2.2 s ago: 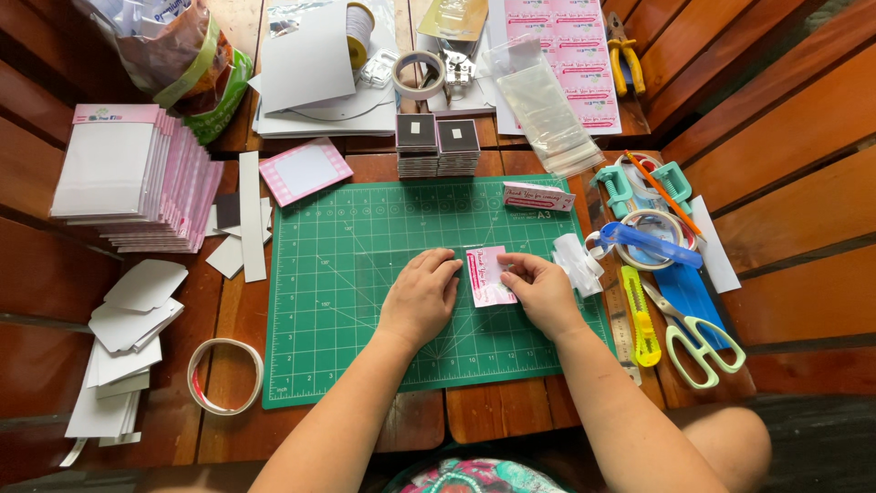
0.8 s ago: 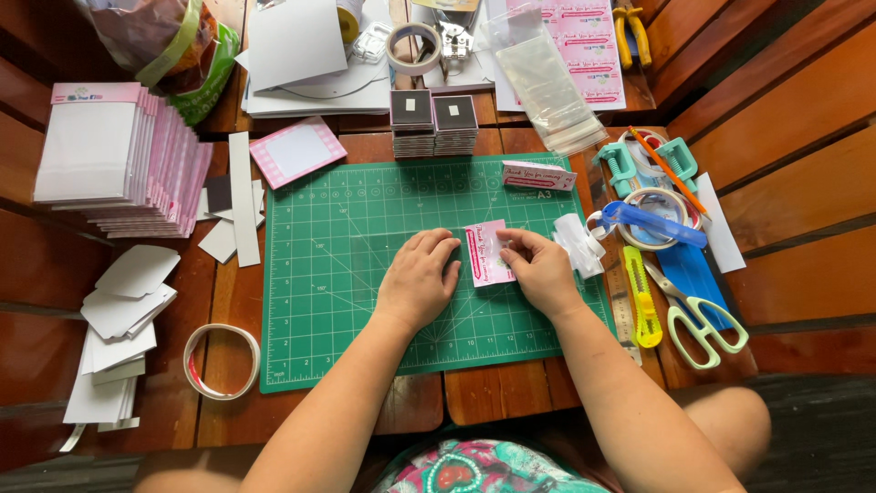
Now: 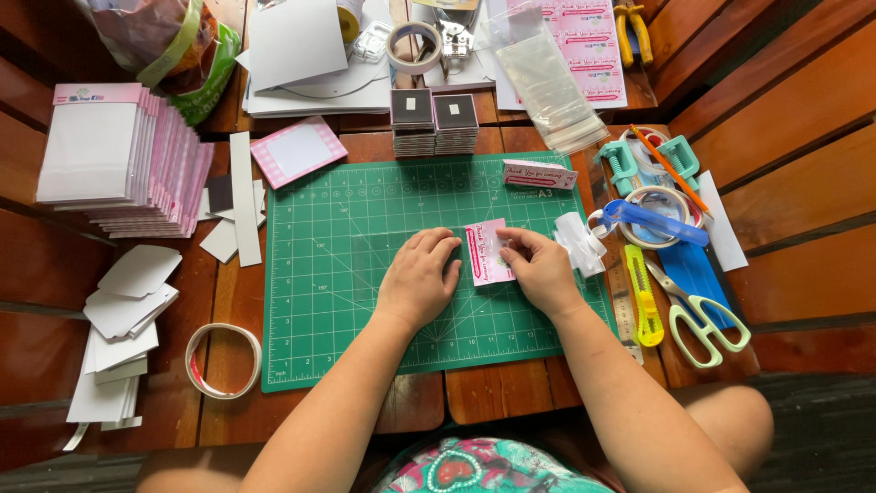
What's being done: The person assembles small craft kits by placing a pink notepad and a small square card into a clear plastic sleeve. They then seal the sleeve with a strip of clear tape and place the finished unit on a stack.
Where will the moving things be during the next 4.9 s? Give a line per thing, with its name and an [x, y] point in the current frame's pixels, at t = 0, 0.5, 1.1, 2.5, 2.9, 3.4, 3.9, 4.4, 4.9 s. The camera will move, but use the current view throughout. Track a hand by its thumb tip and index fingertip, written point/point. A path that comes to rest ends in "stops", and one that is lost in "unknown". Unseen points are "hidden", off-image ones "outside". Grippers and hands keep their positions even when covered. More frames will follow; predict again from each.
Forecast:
left hand: [459, 264]/[459, 241] [458, 264]/[459, 242] [459, 265]/[458, 242] [458, 264]/[458, 242] [458, 265]/[459, 241] [470, 271]/[459, 243] stops

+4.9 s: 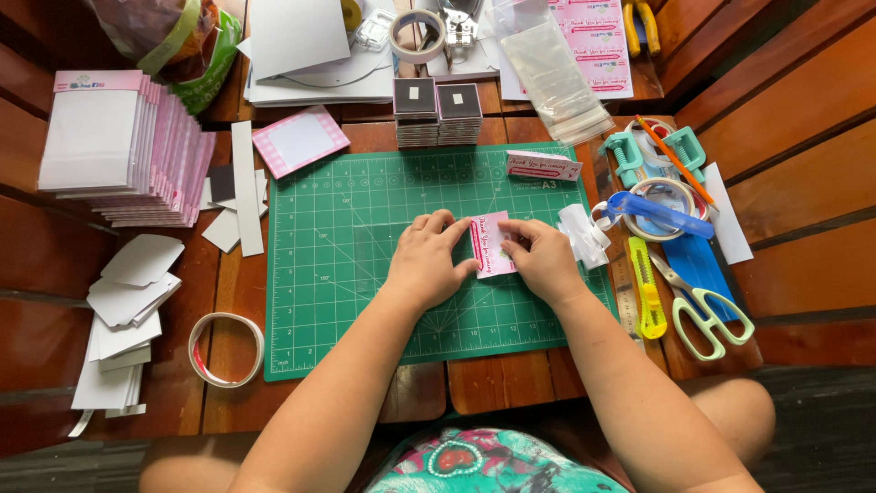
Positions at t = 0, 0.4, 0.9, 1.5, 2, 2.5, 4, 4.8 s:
pink thank-you header card: [493, 244] [492, 244] [493, 244] [486, 249] [463, 243] [454, 245] stops
clear plastic sleeve: [411, 253] [411, 253] [411, 253] [420, 257] [384, 267] stops
left hand: [475, 264]/[469, 225] [457, 248]/[462, 219] [479, 274]/[471, 224] [459, 313]/[450, 223] [342, 236]/[336, 233] [443, 248]/[437, 222] [457, 277]/[434, 220] [458, 278]/[434, 219]
right hand: [504, 246]/[499, 226] [504, 245]/[500, 226] [504, 245]/[500, 225] [513, 248]/[495, 228] [475, 236]/[473, 229] [467, 241]/[468, 222] [459, 227]/[456, 215] [461, 227]/[458, 216]

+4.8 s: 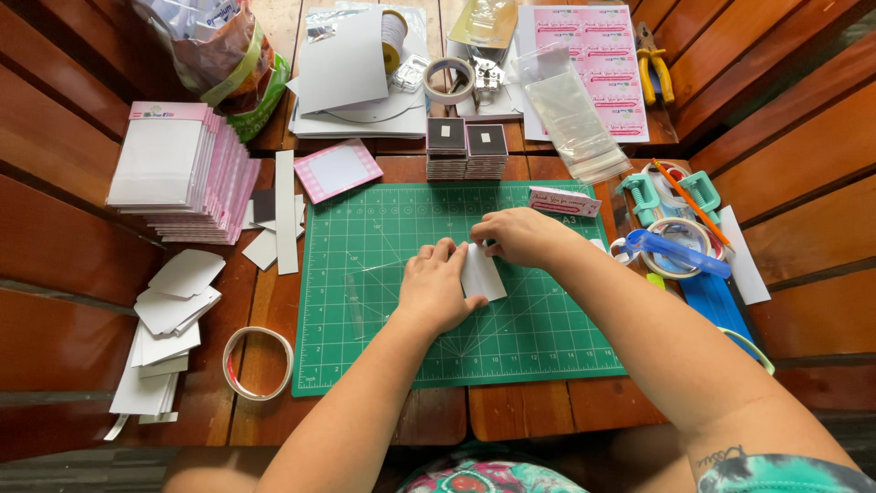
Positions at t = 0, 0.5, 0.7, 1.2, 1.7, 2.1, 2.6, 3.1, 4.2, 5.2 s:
right hand: [488, 256]/[484, 246] [488, 257]/[490, 247] [487, 255]/[492, 243] [487, 245]/[493, 243] [486, 249]/[489, 246] [486, 248]/[488, 245] [513, 256]/[518, 255] [484, 244]/[484, 243] [636, 248]/[625, 244] [485, 271]/[485, 244]

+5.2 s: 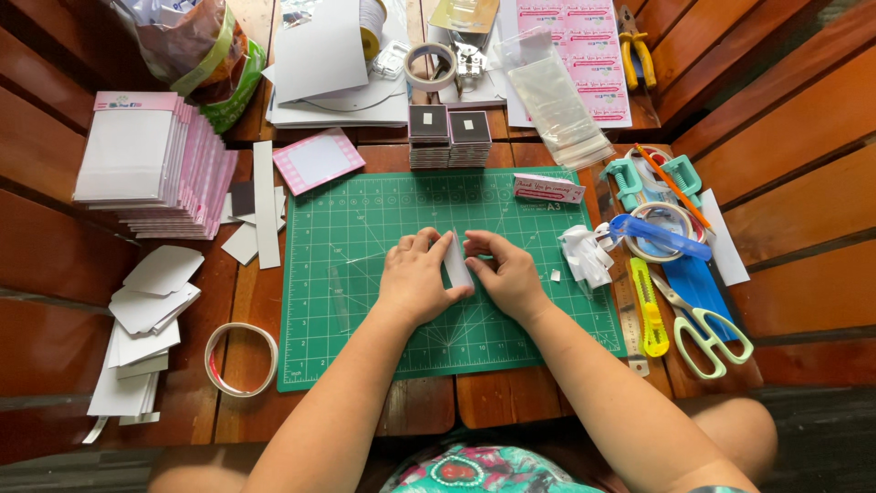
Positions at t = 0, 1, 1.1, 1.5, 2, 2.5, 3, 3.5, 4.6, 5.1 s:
left hand: [470, 292]/[448, 238] [431, 280]/[431, 247] [431, 280]/[431, 248] [432, 281]/[439, 246] [435, 277]/[450, 250] [451, 263]/[453, 242] [459, 262]/[452, 239] [472, 286]/[441, 232] [418, 221]/[411, 208] [441, 308]/[437, 304]
right hand: [470, 260]/[468, 233] [456, 267]/[447, 257] [456, 267]/[447, 257] [455, 268]/[446, 260] [457, 272]/[445, 264] [470, 303]/[456, 292] [472, 304]/[458, 291] [467, 309]/[459, 302] [467, 282]/[472, 261] [443, 281]/[458, 243]

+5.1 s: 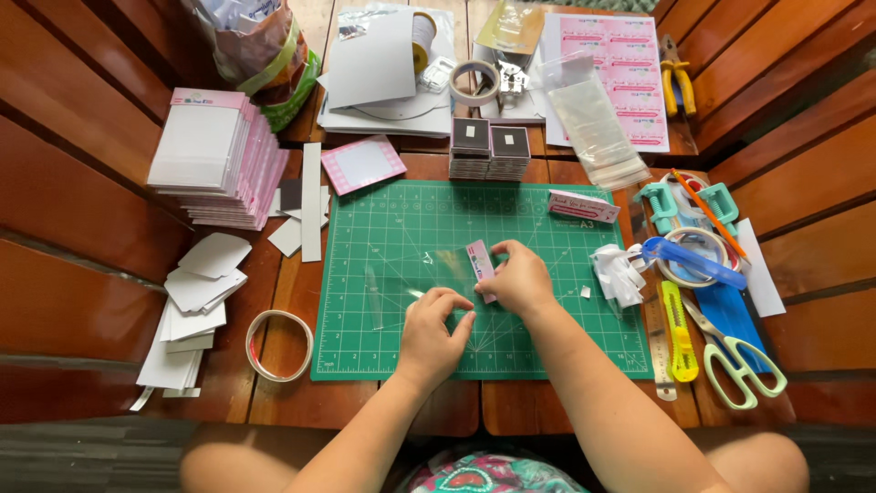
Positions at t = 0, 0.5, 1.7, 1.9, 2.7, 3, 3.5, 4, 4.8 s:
pink thank-you header card: [483, 271] [449, 281] [421, 290] [424, 292] [398, 272] [381, 266] [345, 249] stops
clear plastic sleeve: [427, 286] [478, 255] [484, 283] [485, 282] [466, 275] [444, 270] [402, 255] [407, 257] [405, 261]
left hand: [473, 314]/[470, 309] [455, 267]/[471, 258] [440, 275]/[449, 275] [442, 277]/[452, 275] [416, 270]/[397, 242] [395, 261]/[373, 229] [356, 257]/[340, 227] stops
right hand: [474, 289]/[491, 254] [511, 268]/[517, 245] [526, 277]/[533, 273] [530, 281]/[527, 268] [517, 281]/[511, 246] [502, 275]/[497, 243] [416, 203]/[410, 190] [369, 194]/[359, 183] [366, 184]/[368, 186]

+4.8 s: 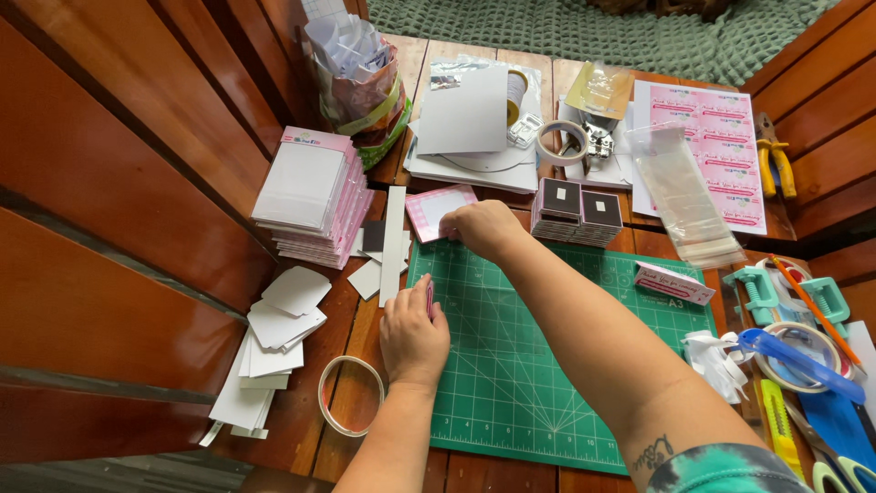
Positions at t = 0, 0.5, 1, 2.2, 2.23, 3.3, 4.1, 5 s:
pink gingham notepad: [443, 211] [450, 214] [621, 310] [590, 335] stops
left hand: [436, 309]/[427, 278] [438, 310]/[428, 280] [437, 311]/[428, 281] [439, 309]/[435, 300] stops
right hand: [447, 233]/[448, 235] [471, 206]/[466, 211] [637, 333]/[644, 319] [614, 351]/[611, 342] [613, 351]/[611, 342] [609, 354]/[609, 344] [610, 353]/[610, 343] [623, 338]/[623, 324]

